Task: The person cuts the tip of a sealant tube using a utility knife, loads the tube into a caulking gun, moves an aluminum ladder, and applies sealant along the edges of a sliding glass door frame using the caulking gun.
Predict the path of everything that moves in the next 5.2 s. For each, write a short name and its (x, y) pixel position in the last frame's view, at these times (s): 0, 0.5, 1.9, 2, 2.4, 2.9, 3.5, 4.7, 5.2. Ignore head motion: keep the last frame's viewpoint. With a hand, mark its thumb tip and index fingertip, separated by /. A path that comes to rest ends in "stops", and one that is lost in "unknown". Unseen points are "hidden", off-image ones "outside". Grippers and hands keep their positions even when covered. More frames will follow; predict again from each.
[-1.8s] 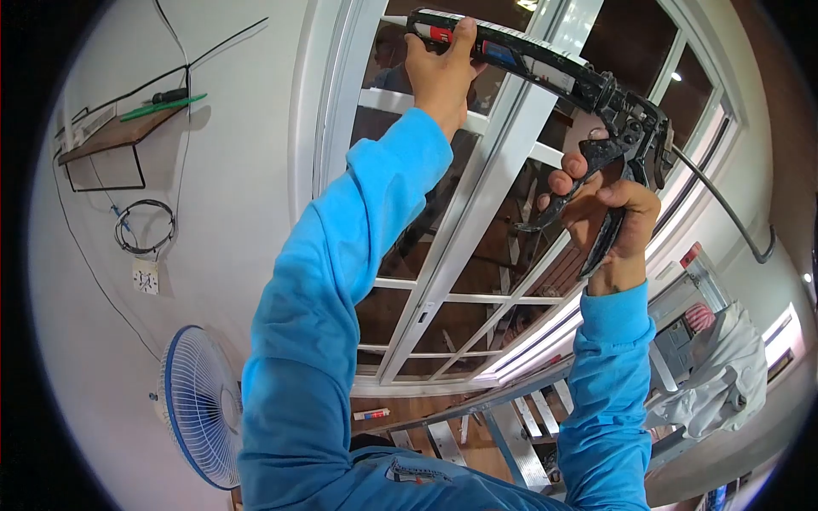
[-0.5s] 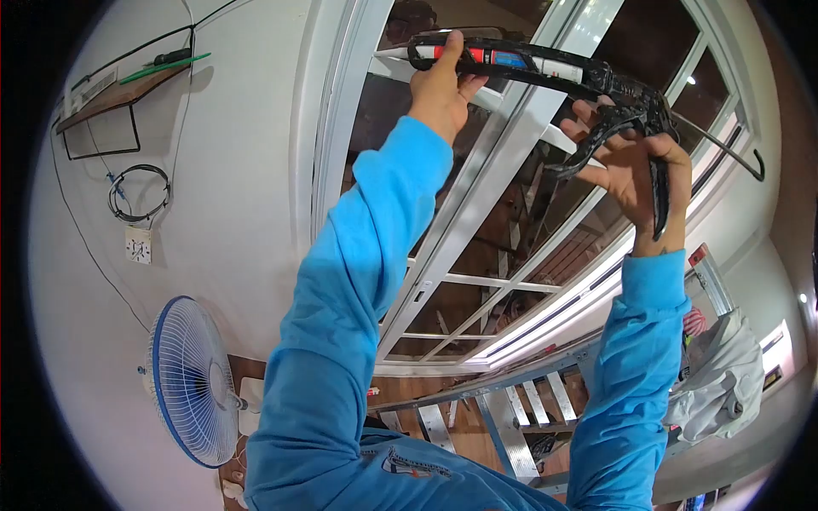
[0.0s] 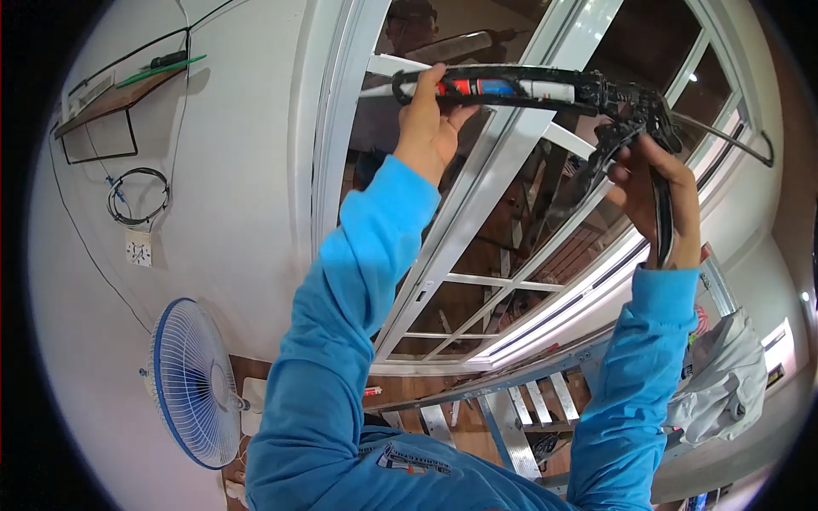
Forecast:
black caulking gun with white sealant tube: (569, 89) (745, 152) hidden hidden hidden outside outside (539, 444) (461, 333)
white cloth rag: (722, 379) (722, 379) (722, 379) (722, 379) (722, 379) (713, 399) (714, 401) (711, 391) (711, 391)
left hand: (441, 66)/(447, 77) (575, 11)/(579, 18) (565, 460)/(582, 452) (573, 462)/(588, 455) (605, 491)/(605, 490) (693, 437)/(698, 446) (698, 425)/(699, 435) (501, 364)/(553, 325) (382, 251)/(421, 226)
right hand: (664, 140)/(622, 147) (796, 300)/(778, 259) unknown

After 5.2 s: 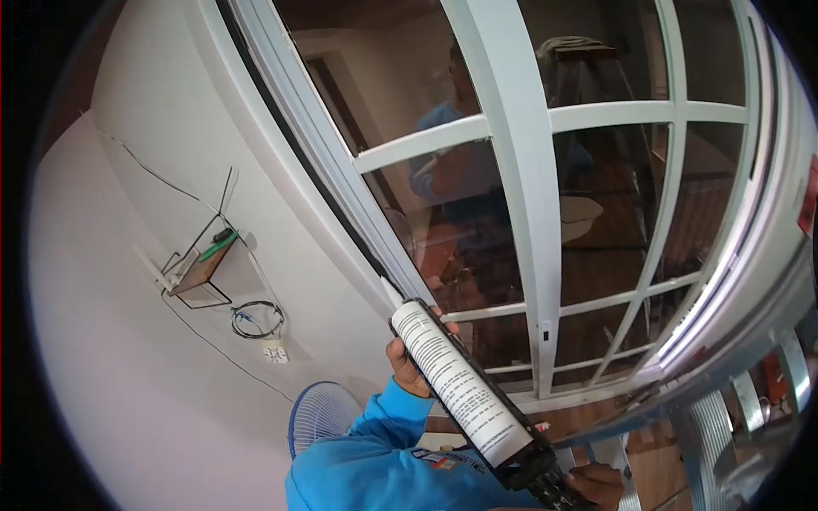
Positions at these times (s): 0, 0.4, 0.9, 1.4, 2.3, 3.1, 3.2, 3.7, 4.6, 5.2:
black caulking gun with white sealant tube: (479, 409) (470, 374) (494, 358) (514, 315) (333, 132) (323, 130) (321, 132) (313, 139) (341, 147) (604, 169)
left hand: (390, 344)/(437, 305) (382, 322)/(422, 293) (397, 296)/(431, 258) (377, 244)/(399, 216) (320, 165)/(359, 144) (320, 154)/(353, 143) (315, 159)/(352, 144) (308, 169)/(344, 146) (328, 184)/(356, 168) (368, 194)/(376, 168)
right hand: (557, 478)/(568, 450) (548, 389)/(557, 358) (584, 371)/(592, 351) (608, 425)/(623, 409) (346, 263)/(434, 99) (297, 252)/(404, 86) (292, 248)/(403, 87) (279, 248)/(387, 96) (461, 363)/(496, 152) outside/(617, 505)

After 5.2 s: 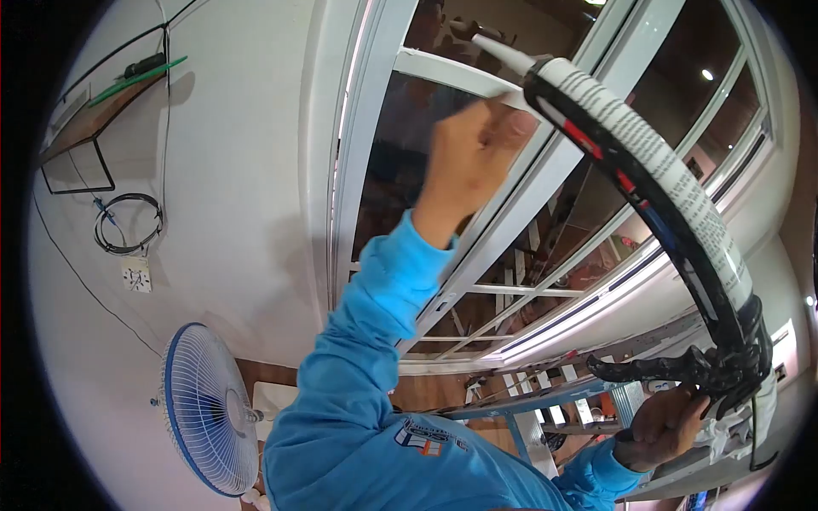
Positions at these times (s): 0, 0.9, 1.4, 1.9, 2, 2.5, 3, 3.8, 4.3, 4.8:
black caulking gun with white sealant tube: (690, 230) (700, 241) (697, 236) (725, 326) (762, 398) hidden hidden hidden outside outside
white cloth rag: (739, 428) (739, 428) (739, 428) (739, 428) (739, 428) (746, 434) (736, 428) (741, 428) (741, 428) (734, 409)
left hand: (523, 120)/(505, 91) (439, 102)/(398, 54) (439, 99)/(406, 57) (546, 193)/(544, 156) (606, 245)/(611, 207) (738, 397)/(764, 395) (751, 382)/(753, 384) (692, 482)/(704, 469) (725, 430)/(724, 438) (741, 427)/(741, 437)
right hand: (709, 409)/(677, 414) (705, 416)/(675, 418) (704, 417)/(669, 431) (686, 475)/(693, 451) outside/(728, 469) unknown

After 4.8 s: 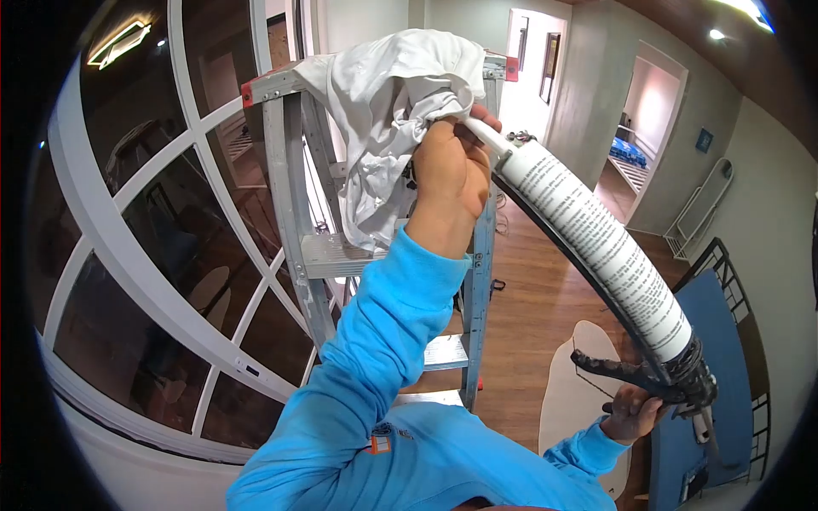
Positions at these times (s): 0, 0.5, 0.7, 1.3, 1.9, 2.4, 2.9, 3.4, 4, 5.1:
black caulking gun with white sealant tube: (620, 275) (631, 289) (645, 281) (267, 365) (140, 324) (88, 314) (80, 331) (80, 343) (79, 339) (88, 314)
left hand: (449, 105)/(467, 107) (456, 122)/(485, 118) (469, 164)/(522, 169) (166, 379)/(176, 333) (75, 346)/(80, 329) unknown
right hand: (658, 404)/(661, 371) (650, 379)/(642, 347) (648, 374)/(641, 346) (409, 408)/(403, 361) (257, 380)/(229, 347) (156, 357)/(144, 316) (151, 376)/(135, 333) (148, 393)/(133, 338) (143, 385)/(128, 338) (199, 360)/(192, 305)

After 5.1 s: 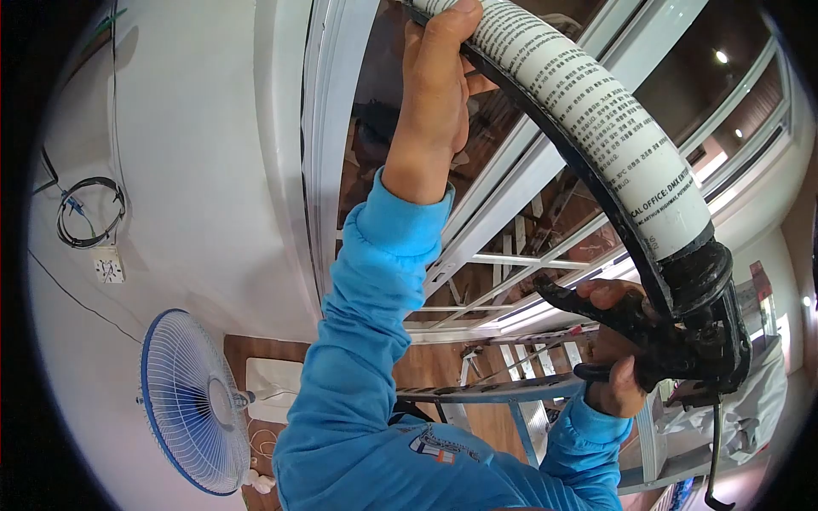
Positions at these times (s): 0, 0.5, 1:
left hand: (463, 6)/(507, 6) (443, 11)/(485, 4) (447, 23)/(486, 13)

